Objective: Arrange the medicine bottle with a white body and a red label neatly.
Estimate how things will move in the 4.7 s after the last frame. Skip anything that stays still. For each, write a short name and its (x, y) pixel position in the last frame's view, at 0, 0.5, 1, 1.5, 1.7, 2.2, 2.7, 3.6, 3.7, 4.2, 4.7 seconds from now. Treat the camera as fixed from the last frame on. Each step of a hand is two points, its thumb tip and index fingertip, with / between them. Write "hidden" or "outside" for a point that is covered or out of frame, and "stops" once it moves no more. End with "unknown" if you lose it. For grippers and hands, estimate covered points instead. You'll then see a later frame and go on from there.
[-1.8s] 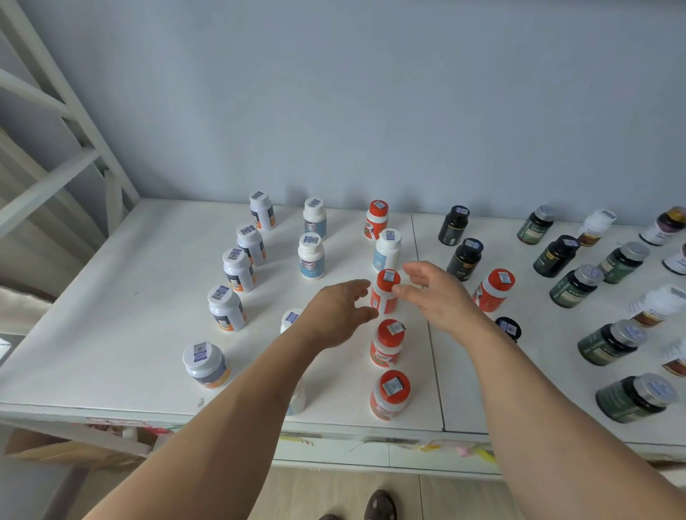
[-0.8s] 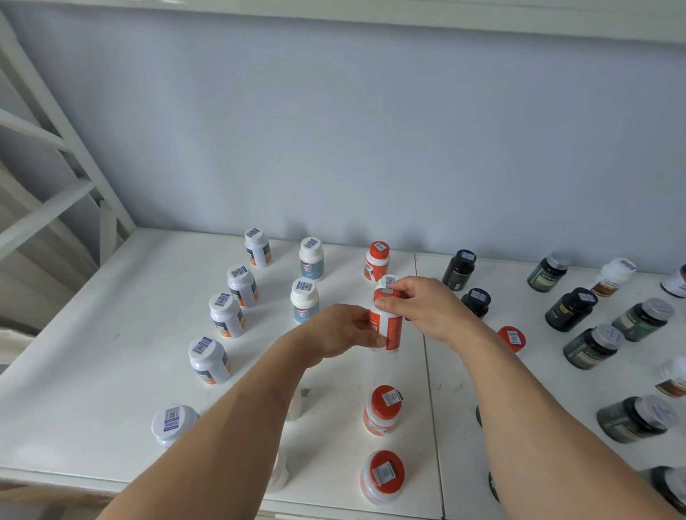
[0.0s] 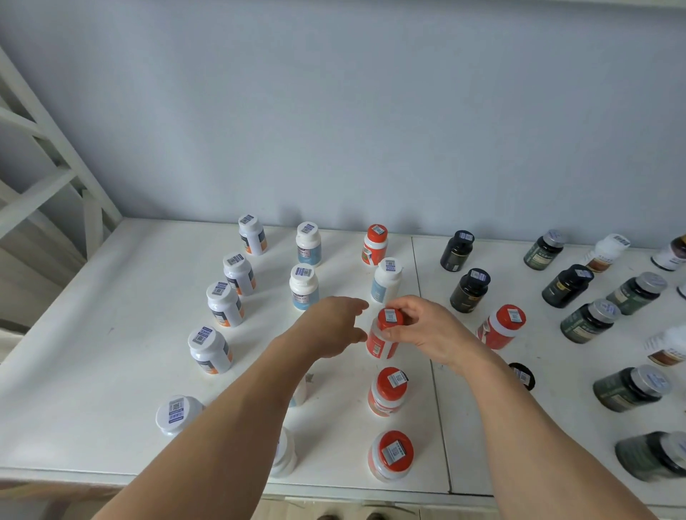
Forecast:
white bottle with light blue label: (386, 280) (386, 280) (386, 281) (390, 269) (389, 270) (392, 270) (381, 277) (320, 314) (320, 320) (320, 324) (309, 325)
left hand: (367, 334)/(366, 300) (366, 322)/(365, 291) (373, 297)/(365, 272) (394, 283)/(388, 273) (395, 282)/(390, 275) (399, 280)/(394, 272) (354, 285)/(346, 280) (253, 316)/(248, 321) (255, 318)/(251, 321) (258, 319)/(256, 323) (312, 276)/(306, 276)
right hand: (377, 331)/(383, 305) (385, 314)/(393, 286) (380, 277)/(386, 260) (387, 241)/(391, 248) (384, 238)/(392, 250) (389, 241)/(394, 244) (383, 266)/(385, 249) (284, 310)/(298, 291) (283, 316)/(298, 297) (285, 321)/(300, 300) (349, 258)/(363, 241)

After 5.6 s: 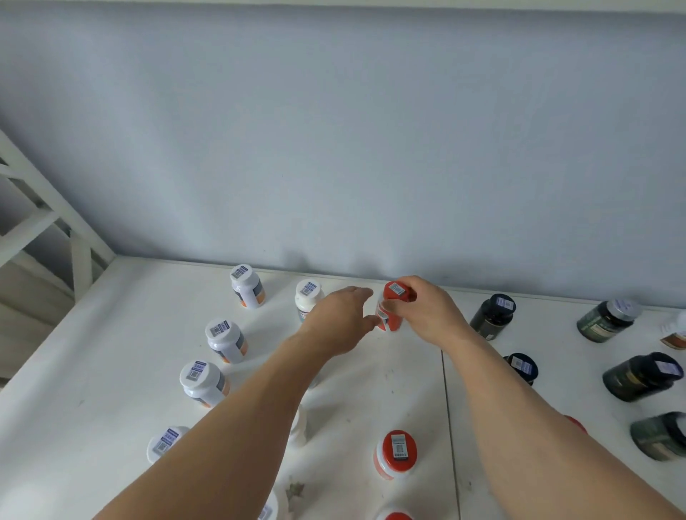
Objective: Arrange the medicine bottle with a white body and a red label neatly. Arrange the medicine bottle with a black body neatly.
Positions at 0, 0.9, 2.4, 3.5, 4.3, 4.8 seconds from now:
white bottle with red label and cap: (392, 306) (404, 298) (385, 313) stops
left hand: (379, 312)/(369, 288) (406, 325)/(404, 309) (417, 386)/(403, 364) outside outside outside
right hand: (382, 301)/(391, 286) (396, 278)/(407, 276) (437, 377)/(441, 361) outside outside outside

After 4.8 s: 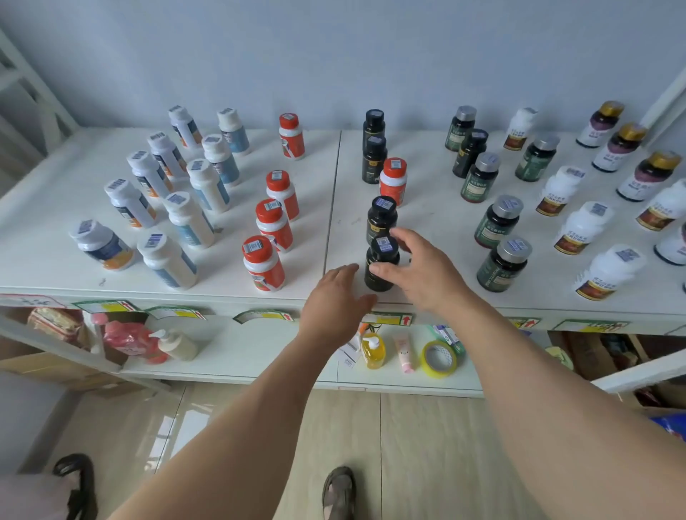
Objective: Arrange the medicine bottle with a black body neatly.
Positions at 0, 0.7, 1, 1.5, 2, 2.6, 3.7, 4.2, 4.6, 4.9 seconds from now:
black bottle with gold lettering: (381, 264) (391, 250) (393, 249) (384, 259) (383, 267) stops
left hand: (373, 293)/(355, 263) (389, 274)/(388, 262) (393, 272)/(390, 258) (366, 266)/(358, 236) (357, 231)/(348, 211) (379, 226)/(369, 208) (374, 220)/(367, 205) (370, 197)/(364, 185) (379, 180)/(366, 168) (390, 183)/(383, 172)
right hand: (374, 262)/(387, 231) (378, 218)/(385, 226) (381, 218)/(388, 226) (377, 258)/(379, 237) (387, 205)/(399, 192) (376, 192)/(379, 184) (377, 214)/(380, 198) (382, 188)/(389, 175) (383, 174)/(391, 154) (379, 166)/(388, 157)

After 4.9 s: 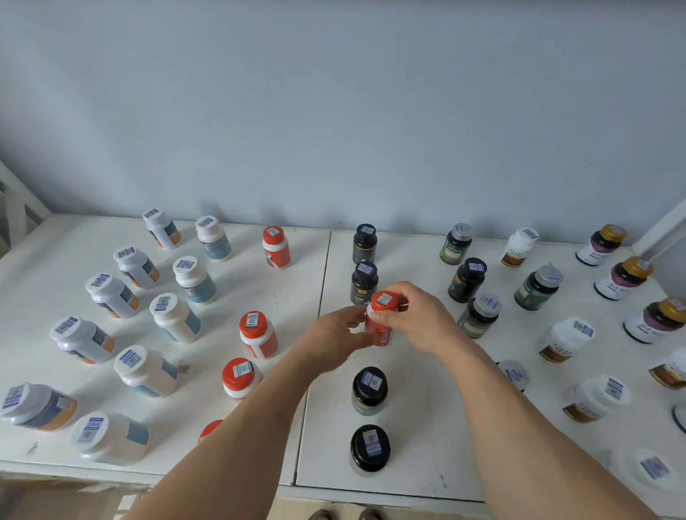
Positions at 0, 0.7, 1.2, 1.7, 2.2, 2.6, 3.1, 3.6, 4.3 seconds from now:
white bottle with red label and cap: (381, 317) (378, 314) (376, 313) (356, 299) (301, 284) (271, 274) (265, 283) stops
left hand: (380, 334)/(373, 311) (384, 324)/(382, 315) (380, 326)/(378, 315) (329, 294)/(323, 286) (268, 269)/(267, 267) (240, 258)/(241, 258) (240, 258)/(242, 258) (307, 260)/(309, 245) (366, 294)/(364, 279)
right hand: (369, 313)/(379, 296) (364, 292)/(373, 297) (363, 290)/(371, 293) (346, 289)/(353, 280) (288, 273)/(306, 260) (255, 265)/(276, 252) (245, 281)/(271, 261) (336, 254)/(353, 233) (365, 255)/(373, 251)

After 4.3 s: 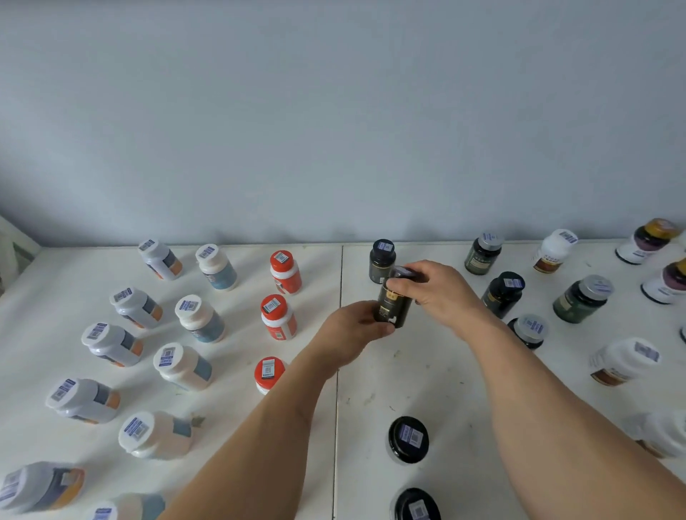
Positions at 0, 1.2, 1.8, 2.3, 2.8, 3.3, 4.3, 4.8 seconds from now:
black bottle with gold lettering: (382, 261) (382, 261) (382, 261) (385, 246) (387, 240) (390, 245) (384, 256) (384, 256)
left hand: (392, 325)/(387, 306) (378, 322)/(368, 290) (367, 281)/(357, 259) (388, 270)/(381, 253) (395, 263)/(394, 255) (381, 272)/(370, 254) (391, 264)/(385, 261) (458, 379)/(441, 360)
right hand: (387, 282)/(395, 273) (385, 311)/(387, 290) (383, 262)/(394, 234) (383, 238)/(391, 228) (379, 221)/(389, 226) (383, 238)/(389, 227) (407, 272)/(407, 271) (489, 377)/(492, 368)

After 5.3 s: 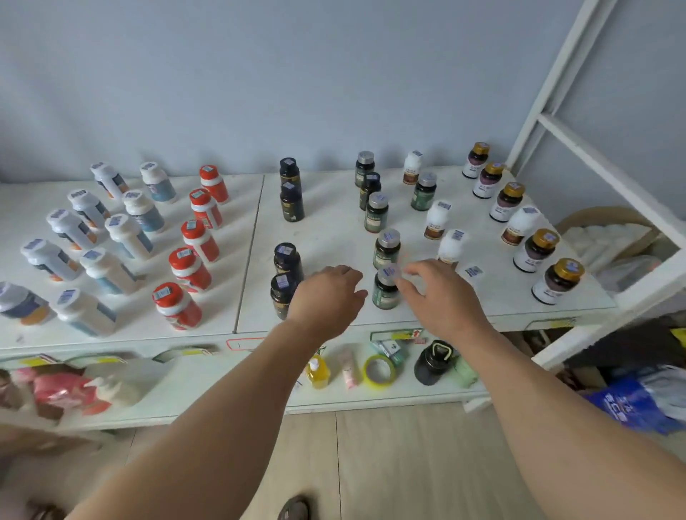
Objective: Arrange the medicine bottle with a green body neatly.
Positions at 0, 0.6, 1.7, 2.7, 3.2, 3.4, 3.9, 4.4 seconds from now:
left hand: (363, 286)/(355, 275) (379, 338)/(364, 315) (393, 313)/(378, 297) (401, 302)/(400, 295) (386, 301)/(373, 278) (379, 301)/(368, 275) (371, 259)/(359, 247) (383, 261)/(375, 245)
right hand: (399, 276)/(404, 268) (410, 336)/(415, 315) (384, 292)/(390, 261) (388, 262)/(395, 262) (383, 283)/(387, 267) (381, 294)/(385, 274) (387, 238)/(395, 220) (374, 235)/(381, 221)

